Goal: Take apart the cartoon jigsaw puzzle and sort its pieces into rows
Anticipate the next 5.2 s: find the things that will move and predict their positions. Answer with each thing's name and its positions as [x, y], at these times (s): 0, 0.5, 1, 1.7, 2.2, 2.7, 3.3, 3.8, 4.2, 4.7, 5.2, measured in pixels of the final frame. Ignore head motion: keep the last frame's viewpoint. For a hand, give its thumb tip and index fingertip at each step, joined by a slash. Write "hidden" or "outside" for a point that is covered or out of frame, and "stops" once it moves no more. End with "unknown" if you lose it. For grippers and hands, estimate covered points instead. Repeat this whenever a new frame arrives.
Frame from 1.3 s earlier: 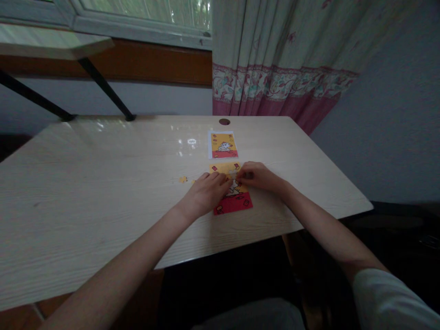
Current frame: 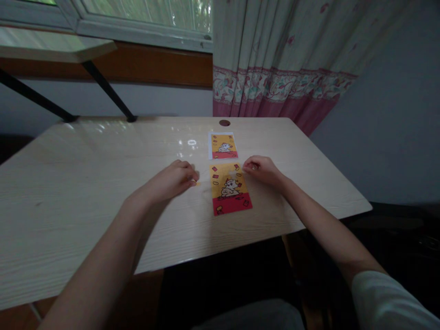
yellow puzzle piece with dark red mark: [197, 182] [198, 183] [208, 172] [231, 168] [232, 169] [231, 169] [196, 192] [196, 192] [196, 192] [196, 192] hidden
yellow puzzle piece: [184, 180] [184, 180] [184, 180] [184, 180] [184, 180] [184, 180] [184, 179] [185, 178] [185, 179] [223, 165] [231, 167]
left hand: [194, 181]/[196, 183] [195, 182]/[197, 182] [209, 174]/[211, 173] [228, 167]/[224, 167] [228, 174]/[229, 174] [229, 174]/[228, 172] [195, 185]/[199, 187] [184, 182]/[183, 183] [185, 183]/[183, 182] [224, 167]/[223, 166] [230, 170]/[226, 167]
right hand: [245, 168]/[245, 169] [244, 169]/[244, 170] [241, 169]/[242, 169] [237, 169]/[237, 168] [241, 171]/[240, 171] [238, 174]/[237, 173] [242, 167]/[242, 168] [241, 168]/[241, 168] [242, 168]/[242, 168] [239, 170]/[236, 167] [236, 173]/[235, 171]

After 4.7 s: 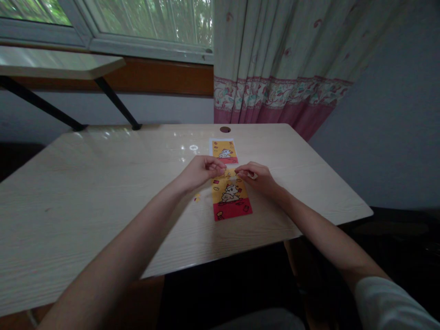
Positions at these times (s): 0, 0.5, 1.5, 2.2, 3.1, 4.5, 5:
left hand: [224, 173]/[224, 171] [231, 175]/[226, 173] [229, 176]/[227, 171] [229, 176]/[227, 171] [225, 176]/[226, 171] [214, 179]/[223, 177] [197, 174]/[202, 171]
right hand: [240, 175]/[237, 173] [237, 178]/[235, 176] [238, 177]/[237, 175] [238, 177]/[237, 176] [236, 180]/[235, 175] [236, 182]/[237, 182] [243, 174]/[242, 174]

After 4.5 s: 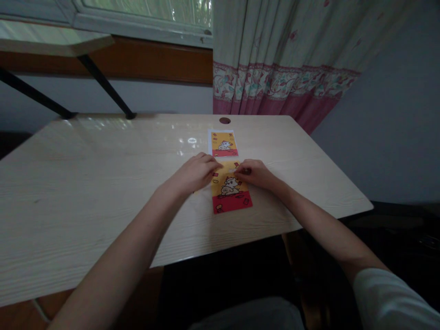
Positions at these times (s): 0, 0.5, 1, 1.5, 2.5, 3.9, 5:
yellow puzzle piece with dark red mark: [195, 192] [195, 192] [195, 192] [195, 192] [199, 190] [226, 171] hidden
left hand: [214, 172]/[223, 170] [196, 167]/[200, 164] [197, 167]/[201, 165] [198, 167]/[201, 165] [193, 195]/[195, 190] [225, 179]/[225, 171] [229, 182]/[226, 179]
right hand: [236, 175]/[236, 175] [242, 168]/[241, 168] [242, 168]/[241, 168] [242, 168]/[241, 168] [242, 167]/[241, 167] [235, 176]/[234, 175] [236, 177]/[235, 175]

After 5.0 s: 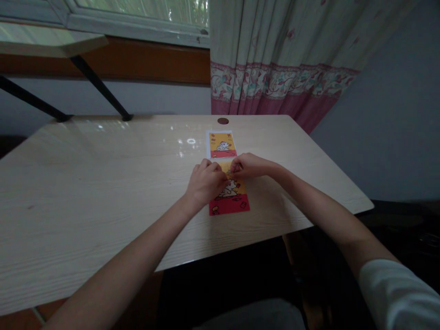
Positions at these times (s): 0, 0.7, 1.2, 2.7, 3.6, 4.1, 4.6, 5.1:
yellow puzzle piece with dark red mark: hidden hidden hidden [194, 173] [210, 176] [210, 175] [226, 165] [229, 167]
left hand: [228, 183]/[224, 180] [224, 185]/[227, 184] [229, 179]/[228, 179] [190, 173]/[185, 178] [213, 177]/[214, 177] [213, 178]/[212, 175] [224, 168]/[222, 168] [222, 169]/[225, 168]
right hand: [235, 177]/[233, 175] [235, 177]/[235, 175] [236, 178]/[237, 176] [236, 178]/[238, 176] [237, 174]/[238, 174] [238, 175]/[238, 174] [235, 168]/[234, 165] [236, 169]/[237, 169]

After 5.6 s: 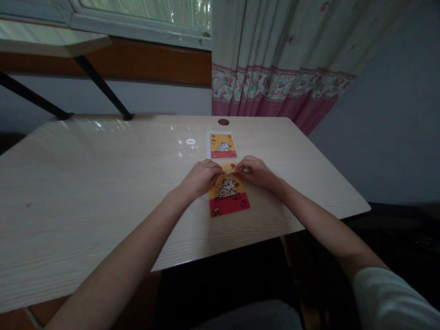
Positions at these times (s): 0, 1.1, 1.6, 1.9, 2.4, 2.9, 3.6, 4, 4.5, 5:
left hand: [217, 175]/[225, 176] [221, 177]/[226, 176] [219, 177]/[224, 175] [209, 169]/[212, 168] [210, 171]/[212, 170] [215, 177]/[214, 171] [216, 180]/[223, 174] [217, 180]/[222, 175] stops

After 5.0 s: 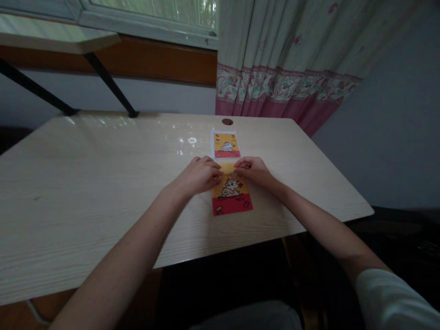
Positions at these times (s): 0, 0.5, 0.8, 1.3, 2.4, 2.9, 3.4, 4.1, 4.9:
left hand: [221, 180]/[222, 177] [220, 180]/[222, 178] [221, 180]/[221, 178] [222, 180]/[222, 179] [223, 179]/[224, 175] [223, 174]/[223, 176] [223, 174]/[224, 175] [223, 170]/[219, 168] [225, 172]/[221, 168]

